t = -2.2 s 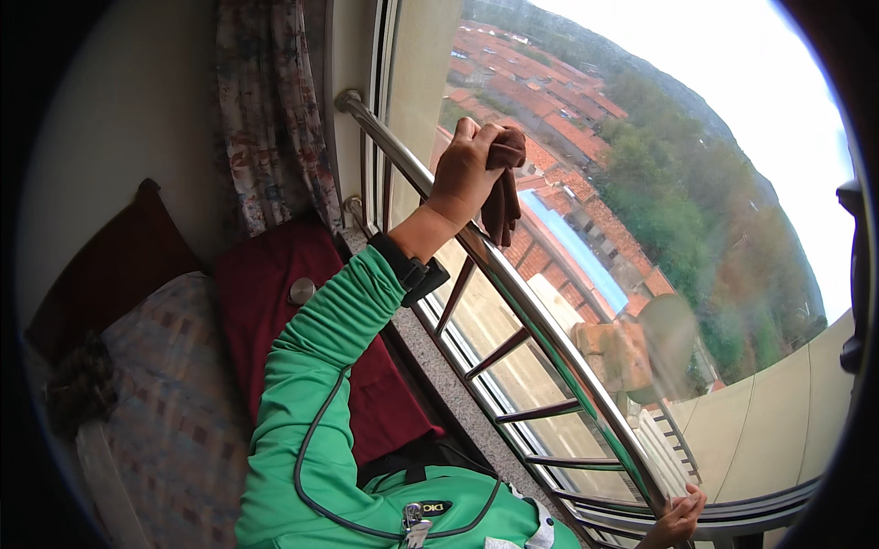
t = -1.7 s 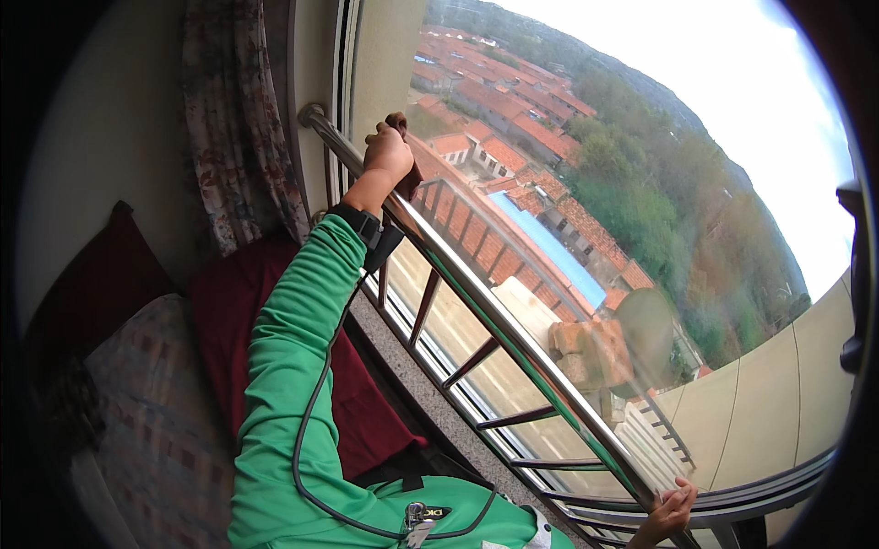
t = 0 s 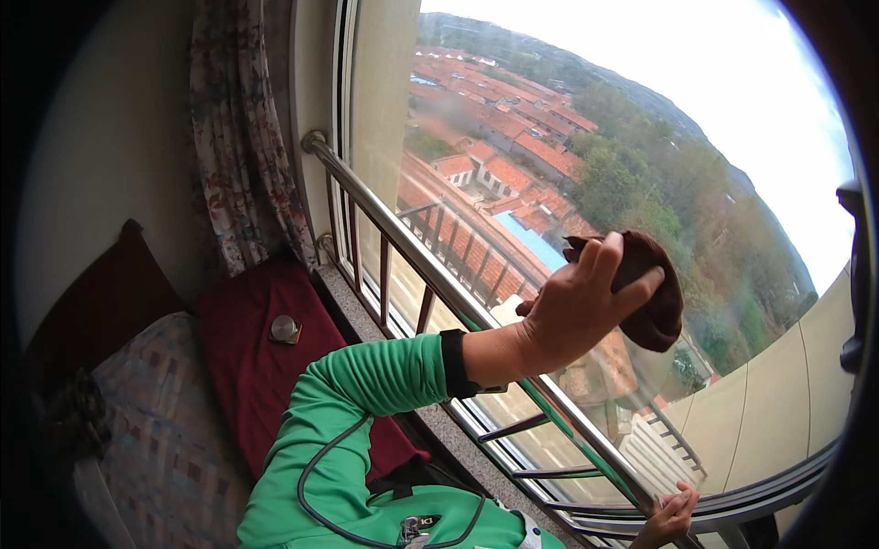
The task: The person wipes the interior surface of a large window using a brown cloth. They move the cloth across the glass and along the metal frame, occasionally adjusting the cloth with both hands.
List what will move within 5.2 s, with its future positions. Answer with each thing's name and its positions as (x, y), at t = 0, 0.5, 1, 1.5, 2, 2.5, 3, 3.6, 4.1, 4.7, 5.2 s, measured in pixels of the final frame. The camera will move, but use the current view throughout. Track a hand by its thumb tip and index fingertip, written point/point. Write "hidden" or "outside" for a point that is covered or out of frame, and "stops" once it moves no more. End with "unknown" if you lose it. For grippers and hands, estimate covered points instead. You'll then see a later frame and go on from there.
brown cloth: (646, 288) (515, 120) (532, 131) (692, 449) (524, 163) (755, 281) (681, 477) (489, 70) (789, 437) (625, 317) (562, 62)
left hand: (605, 270)/(629, 242) (511, 126)/(503, 87) (527, 146)/(523, 105) (682, 441)/(712, 436) (528, 165)/(538, 125) (723, 282)/(776, 251) (672, 466)/(691, 461) (509, 72)/(485, 53) (772, 414)/(804, 417) (608, 292)/(652, 284) (573, 78)/(558, 42)
right hand: (682, 490)/(681, 487) (681, 496)/(673, 491) stops

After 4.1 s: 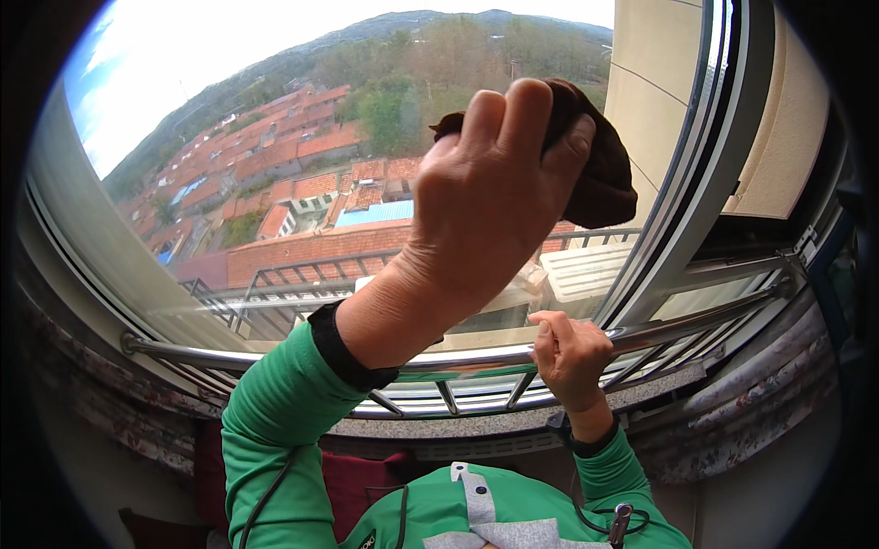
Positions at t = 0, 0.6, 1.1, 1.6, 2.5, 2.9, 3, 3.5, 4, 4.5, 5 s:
brown cloth: (588, 158) (289, 270) (126, 184) (610, 197) (122, 249) (325, 265) (447, 297) (203, 308) (277, 316) (370, 316) (214, 292)
left hand: (529, 166)/(574, 121) (267, 267)/(268, 234) (139, 182)/(115, 178) (580, 182)/(587, 155) (126, 252)/(111, 247) (317, 279)/(297, 248) (413, 301)/(422, 267) (203, 308)/(183, 295) (288, 326)/(257, 320) (365, 319)/(339, 309) (225, 297)/(199, 296)
right hand: (543, 323)/(540, 320) (548, 324)/(541, 322) (551, 321)/(544, 321) (554, 322)/(546, 321) (556, 320)/(548, 318) (556, 320)/(546, 318) (556, 320)/(546, 318) (560, 319)/(551, 315) (562, 316)/(553, 313) stops

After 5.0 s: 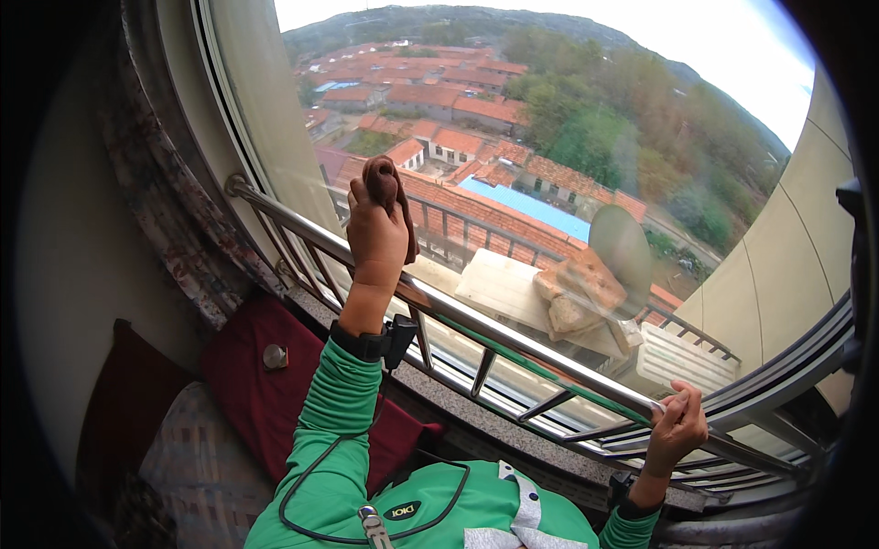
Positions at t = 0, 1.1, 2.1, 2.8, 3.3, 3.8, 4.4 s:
brown cloth: (387, 189) (359, 182) (356, 184) (671, 343) (368, 192) (679, 280) (566, 177)
left hand: (396, 201)/(369, 185) (374, 197)/(350, 173) (366, 191)/(347, 167) (655, 342)/(691, 313) (377, 197)/(362, 172) (634, 279)/(670, 236) (532, 184)/(550, 135)
right hand: (683, 393)/(676, 385) (682, 395)/(675, 386) (683, 394)/(677, 387) (680, 395)/(673, 395) (678, 396)/(672, 387) (674, 397)/(667, 395) (705, 403)/(695, 403)

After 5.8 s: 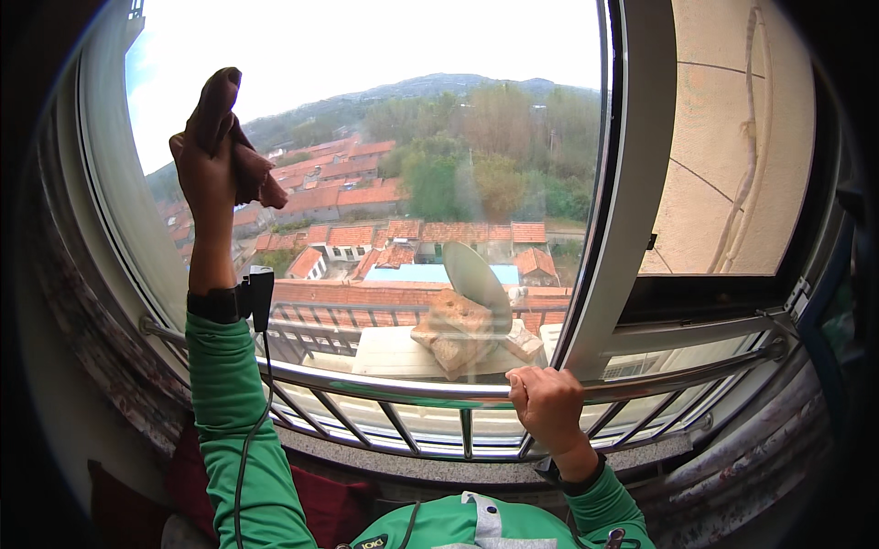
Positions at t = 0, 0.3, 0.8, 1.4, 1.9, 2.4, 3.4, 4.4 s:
brown cloth: (231, 130) (270, 82) (539, 335) (555, 168) (559, 255) (552, 307) (554, 240) outside
left hand: (230, 128)/(215, 109) (269, 102)/(247, 75) (525, 320)/(554, 308) (517, 157)/(556, 134) (542, 235)/(578, 212) (541, 288)/(567, 265) (532, 223)/(563, 191) outside

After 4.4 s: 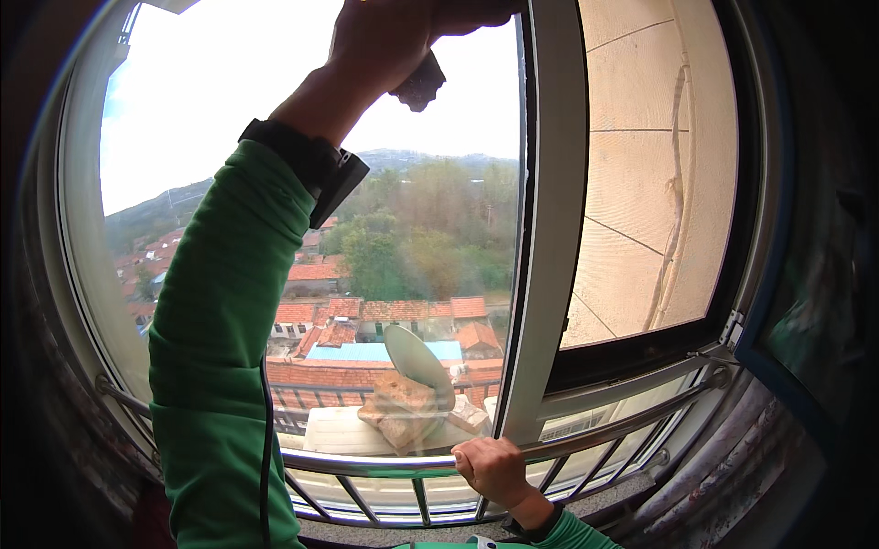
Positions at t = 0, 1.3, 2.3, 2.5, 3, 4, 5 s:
brown cloth: (450, 27) (495, 132) (182, 152) (140, 241) (218, 138) (136, 297) (307, 241)
left hand: (454, 27)/(473, 12) (474, 112)/(505, 81) (203, 162)/(188, 133) (164, 247)/(149, 228) (239, 123)/(221, 104) (149, 280)/(137, 279) (305, 263)/(296, 228)

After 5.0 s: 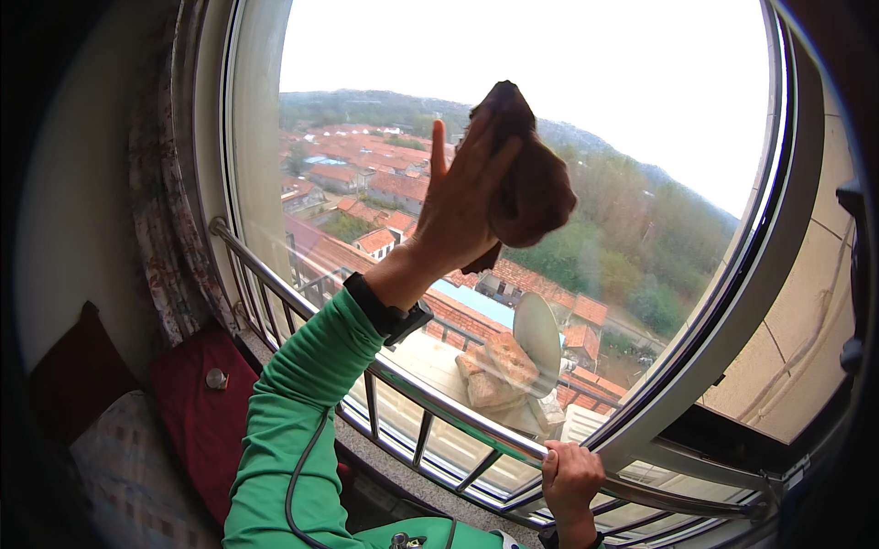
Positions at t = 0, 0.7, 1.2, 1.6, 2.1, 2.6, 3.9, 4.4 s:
brown cloth: (526, 178) (615, 372) (512, 418) (519, 440) (518, 438) (517, 422) (489, 409) (514, 421)
left hand: (514, 199)/(521, 161) (593, 374)/(632, 372) (510, 417)/(518, 384) (517, 440)/(524, 410) (514, 431)/(521, 408) (505, 421)/(519, 404) (480, 401)/(489, 394) (495, 417)/(509, 403)
right hand: (549, 452)/(551, 449) (549, 451)/(547, 450) (538, 448)/(544, 451) (534, 450)/(544, 453) (535, 449)/(545, 453) (531, 440)/(540, 451) (509, 438)/(518, 439) (528, 442)/(535, 448)

